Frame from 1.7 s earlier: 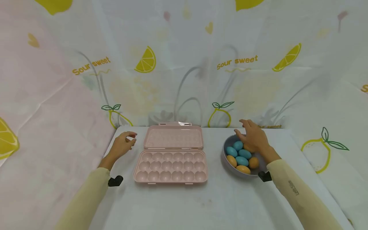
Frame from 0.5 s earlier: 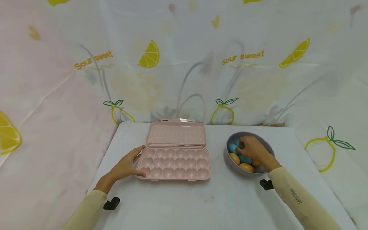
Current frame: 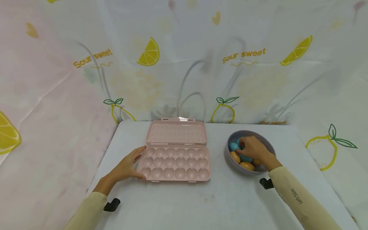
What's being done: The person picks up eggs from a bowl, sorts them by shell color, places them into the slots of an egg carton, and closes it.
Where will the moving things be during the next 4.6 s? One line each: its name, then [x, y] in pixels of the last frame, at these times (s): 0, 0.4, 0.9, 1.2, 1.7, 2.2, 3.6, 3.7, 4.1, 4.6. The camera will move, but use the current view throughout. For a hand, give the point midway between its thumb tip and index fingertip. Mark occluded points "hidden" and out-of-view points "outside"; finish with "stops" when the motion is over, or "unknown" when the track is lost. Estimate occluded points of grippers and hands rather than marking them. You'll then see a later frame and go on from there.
blue egg: [233, 146] [233, 146] [233, 147] [234, 148] [236, 146] [228, 136] [161, 142] [160, 143] [155, 145] [151, 149]
right hand: [235, 150] [233, 149] [229, 149] [231, 151] [231, 146] [224, 136] [157, 143] [155, 145] [150, 146] [146, 149]

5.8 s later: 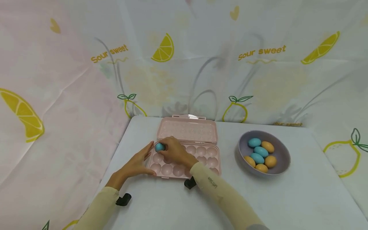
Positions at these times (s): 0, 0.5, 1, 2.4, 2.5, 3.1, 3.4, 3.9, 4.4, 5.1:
blue egg: [254, 142] [254, 142] [254, 142] [253, 143] [253, 143] [252, 143] [253, 140] [243, 129] [215, 126] [188, 134]
right hand: [154, 149] [174, 139] [208, 128] [250, 142] [249, 143] [248, 143] [248, 141] [239, 129] [212, 126] [185, 134]

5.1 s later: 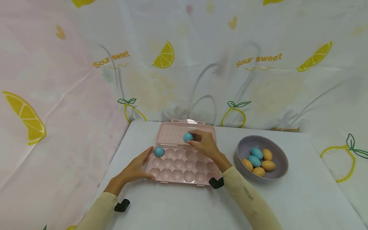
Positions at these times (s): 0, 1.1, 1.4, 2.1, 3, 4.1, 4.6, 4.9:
blue egg: [188, 137] [170, 152] stops
right hand: [184, 138] [165, 152] [165, 152] [164, 153] [165, 152] [238, 131] [253, 142] [252, 150]

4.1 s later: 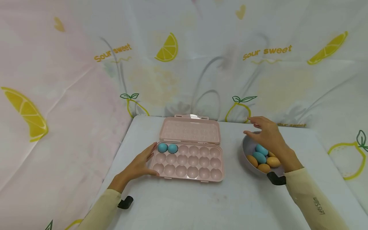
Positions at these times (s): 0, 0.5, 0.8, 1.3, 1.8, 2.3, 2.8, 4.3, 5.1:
blue egg: [259, 157] [259, 157] [259, 157] [259, 157] [259, 156] [260, 156] [261, 155] [233, 138] [202, 139]
right hand: [244, 127] [259, 139] [258, 147] [256, 156] [256, 158] [255, 157] [257, 157] [230, 139] [197, 140]

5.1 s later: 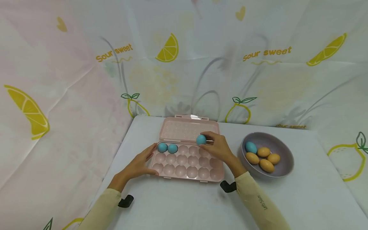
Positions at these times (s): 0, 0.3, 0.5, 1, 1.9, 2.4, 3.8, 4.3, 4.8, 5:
blue egg: [201, 139] [194, 140] [191, 141] [186, 146] [183, 149] stops
right hand: [196, 140] [190, 141] [186, 143] [181, 147] [179, 149] [177, 149] [229, 132] [246, 141] [247, 151] [248, 151]

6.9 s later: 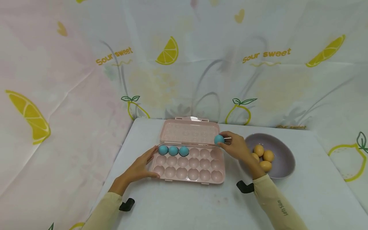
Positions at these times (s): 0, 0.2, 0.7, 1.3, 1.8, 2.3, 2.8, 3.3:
blue egg: [219, 140] [213, 142] [201, 148] [196, 150] [194, 151] stops
right hand: [215, 139] [210, 142] [198, 149] [193, 151] [190, 151] [190, 151] [190, 151] [198, 149]

